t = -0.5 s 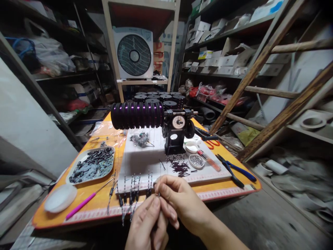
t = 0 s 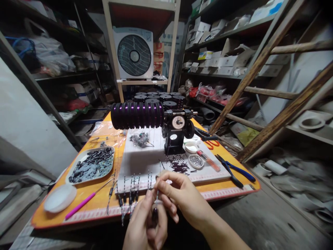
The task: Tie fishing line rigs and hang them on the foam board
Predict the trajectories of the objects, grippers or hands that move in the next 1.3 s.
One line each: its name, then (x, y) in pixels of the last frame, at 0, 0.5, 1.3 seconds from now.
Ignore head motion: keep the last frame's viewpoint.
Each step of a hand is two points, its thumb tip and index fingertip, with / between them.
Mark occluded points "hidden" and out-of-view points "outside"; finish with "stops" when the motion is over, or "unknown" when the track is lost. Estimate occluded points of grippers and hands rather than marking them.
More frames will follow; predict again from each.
thin fishing line rig with small black beads: (157, 192) (160, 186) (162, 162)
left hand: (154, 190)/(172, 205) (160, 178)/(165, 177) (163, 163)/(171, 177)
right hand: (159, 184)/(158, 190) (165, 186)/(163, 190) (166, 133)/(173, 147)

